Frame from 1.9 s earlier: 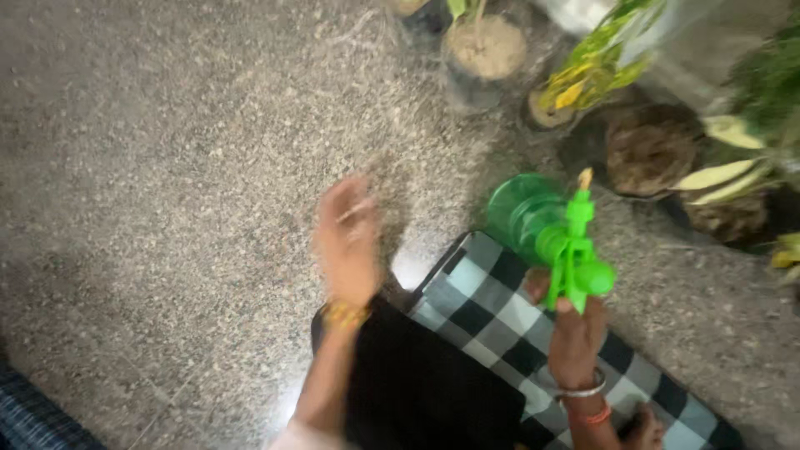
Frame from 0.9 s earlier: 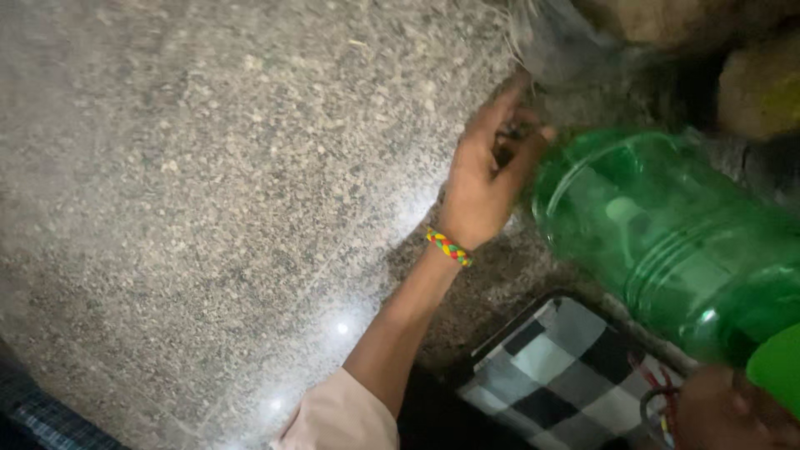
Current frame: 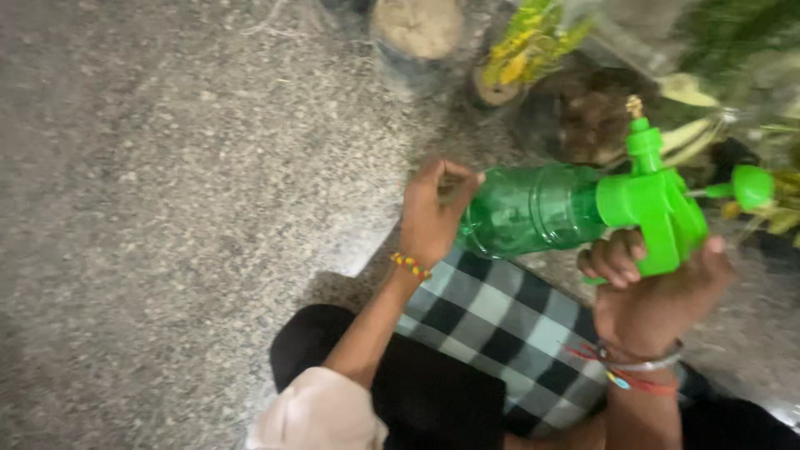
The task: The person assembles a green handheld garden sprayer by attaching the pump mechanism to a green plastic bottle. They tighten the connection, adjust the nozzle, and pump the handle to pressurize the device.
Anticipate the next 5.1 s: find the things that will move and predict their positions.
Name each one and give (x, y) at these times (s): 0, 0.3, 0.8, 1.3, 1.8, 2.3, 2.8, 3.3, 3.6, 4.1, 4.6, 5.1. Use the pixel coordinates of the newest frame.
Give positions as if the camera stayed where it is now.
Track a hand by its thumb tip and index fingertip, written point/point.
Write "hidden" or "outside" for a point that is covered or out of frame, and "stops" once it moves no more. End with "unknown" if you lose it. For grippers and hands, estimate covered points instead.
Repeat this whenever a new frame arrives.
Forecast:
green pump sprayer bottle: (594, 206) (607, 210) (573, 190) (552, 172) (507, 158) (476, 134) (475, 134) (472, 134) (473, 136) (482, 138) stops
left hand: (479, 184)/(468, 181) (517, 279)/(520, 184) (536, 251)/(514, 165) (536, 236)/(509, 156) (528, 213)/(482, 152) (506, 176)/(456, 136) (504, 173)/(454, 135) (503, 174)/(457, 135) (503, 177)/(454, 139) (507, 183)/(456, 138) stops
right hand: (714, 245)/(632, 270) (725, 228)/(643, 254) (692, 197)/(619, 226) (654, 163)/(599, 198) (572, 125)/(537, 166) (508, 115)/(519, 89) (524, 74)/(503, 110) (510, 82)/(510, 91) (519, 80)/(506, 109) (517, 113)/(529, 93) (521, 108)/(528, 96) (525, 99)/(513, 119)

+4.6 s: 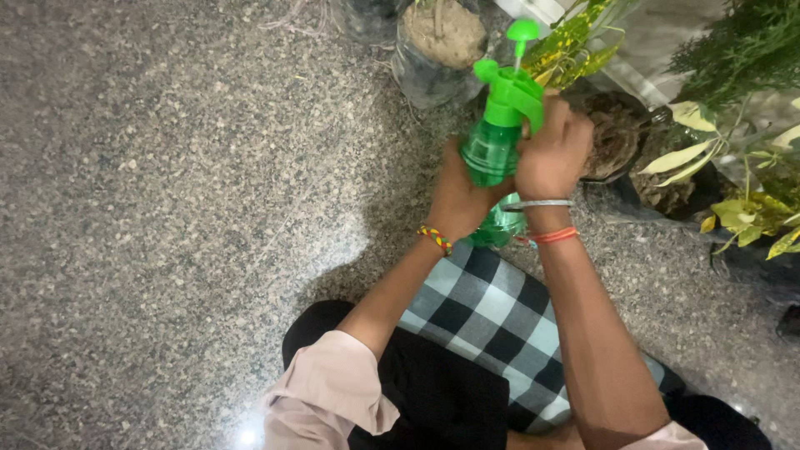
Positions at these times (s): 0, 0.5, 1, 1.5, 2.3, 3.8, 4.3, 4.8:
green pump sprayer bottle: (496, 139) (495, 137) (535, 155) (541, 160) (515, 145) (495, 136) (487, 134) (489, 130)
left hand: (519, 181)/(473, 139) (518, 178)/(471, 135) (534, 208)/(502, 141) (541, 210)/(502, 139) (532, 192)/(489, 133) (515, 178)/(468, 132) (513, 172)/(467, 131) (509, 169)/(464, 131)
right hand: (536, 107)/(542, 96) (539, 99)/(526, 118) (589, 176)/(597, 155) (626, 168)/(607, 165) (553, 141)/(581, 107) (554, 86)/(525, 118) (535, 83)/(522, 109) (545, 79)/(524, 110)

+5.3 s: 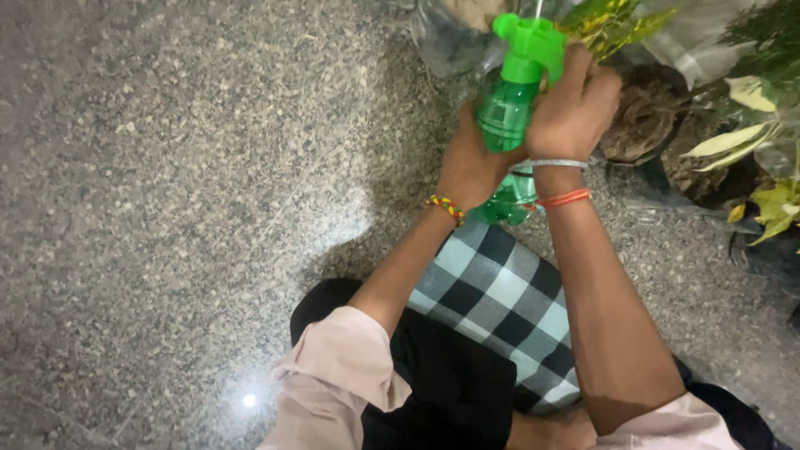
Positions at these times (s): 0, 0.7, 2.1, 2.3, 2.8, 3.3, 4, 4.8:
green pump sprayer bottle: (512, 100) (528, 108) (509, 99) stops
right hand: (579, 49)/(552, 82) (603, 67)/(584, 85) (572, 46)/(544, 86) (556, 38)/(545, 59) (572, 40)/(546, 80) (560, 40)/(546, 71) (570, 35)/(541, 83) (569, 40)/(546, 77)

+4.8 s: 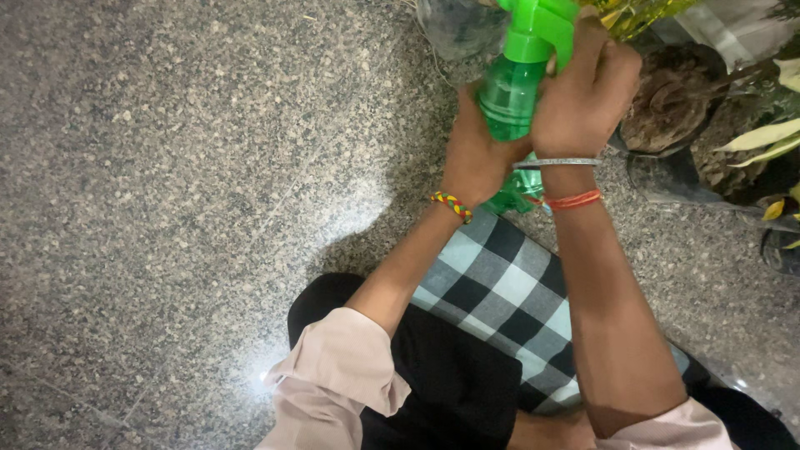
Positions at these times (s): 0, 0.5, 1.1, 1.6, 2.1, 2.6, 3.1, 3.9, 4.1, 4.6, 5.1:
green pump sprayer bottle: (516, 85) (549, 104) (610, 151) (615, 161) (586, 148) (590, 138) stops
thin whitish plastic string: hidden hidden hidden hidden hidden hidden outside (332, 68) (480, 221) (624, 292) (640, 286)
left hand: (538, 139)/(487, 83) (567, 162)/(512, 89) (574, 209)/(559, 118) (571, 212)/(565, 117) (559, 197)/(540, 103) (488, 173)/(485, 169) (517, 186)/(510, 178) (508, 201)/(497, 187) (522, 211)/(506, 191) (609, 277)/(597, 290) (605, 252)/(594, 271)
right hand: (590, 14)/(562, 56) (644, 80)/(622, 81) (717, 184)/(647, 190) (727, 197)/(634, 198) (669, 221)/(615, 196) (490, 274)/(477, 285) outside (373, 129)/(369, 119) (540, 253)/(535, 248) (635, 299)/(628, 295) (666, 309)/(657, 305)

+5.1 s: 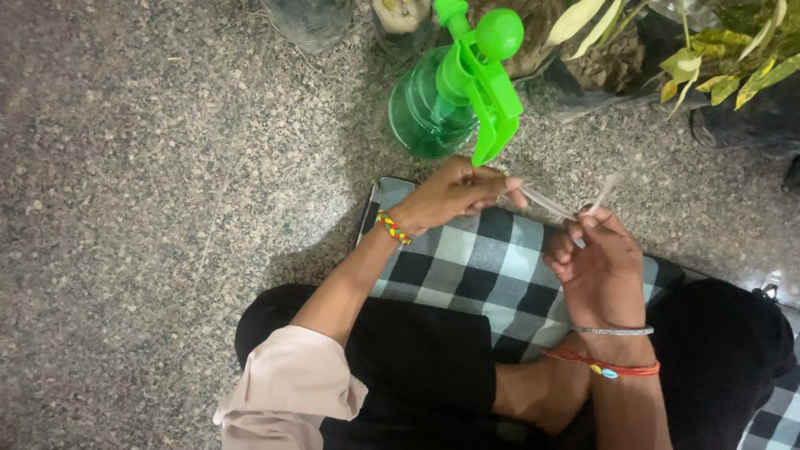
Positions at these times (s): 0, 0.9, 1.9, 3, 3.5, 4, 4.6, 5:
green pump sprayer bottle: (452, 87) (452, 87) (454, 87) (454, 128) stops
thin whitish plastic string: (552, 206) (579, 200) (593, 131) (451, 99) (444, 104) (430, 97) stops
left hand: (515, 185)/(519, 206) (515, 193)/(510, 201) (460, 158)/(403, 49) (417, 110)/(422, 99) (405, 138)/(406, 140) (402, 127)/(407, 122) (390, 124)/(400, 122) (403, 127)/(408, 136)
right hand: (591, 219)/(583, 219) (650, 217)/(648, 217) (600, 123)/(593, 128) (512, 57)/(500, 60) (536, 105)/(521, 105) (518, 123)/(518, 117) (539, 122)/(536, 121) (494, 168)/(496, 156)

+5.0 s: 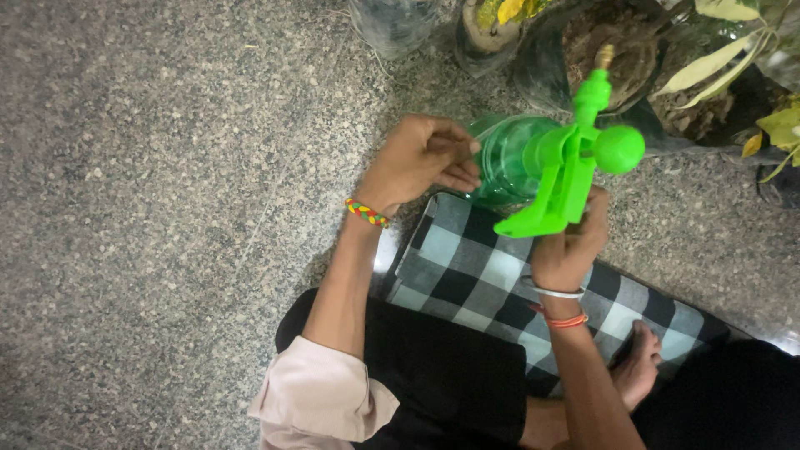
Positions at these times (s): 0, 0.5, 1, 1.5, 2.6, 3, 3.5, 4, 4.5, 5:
green pump sprayer bottle: (538, 159) (549, 150) (553, 156) (572, 173) (583, 166) (582, 176) stops
thin whitish plastic string: (506, 120) (523, 113) (532, 120) (545, 136) (545, 132) (563, 129) (562, 118) (562, 130) (560, 139) (563, 143)
left hand: (474, 146)/(475, 155) (494, 130)/(498, 129) (503, 128)/(512, 127) (521, 148)/(528, 146) (520, 145)/(524, 146) (518, 140)/(519, 141) (503, 127)/(509, 125) (528, 140)/(532, 131) (528, 133)/(530, 128) (539, 145)/(546, 136)
right hand: (558, 201)/(563, 190) (539, 209)/(547, 201) (527, 210)/(526, 203) (535, 215)/(541, 211) (576, 232)/(575, 235) (614, 231)/(621, 230) (656, 216)/(660, 199) (604, 147)/(602, 118) (597, 144)/(591, 141) (587, 147)/(585, 145)

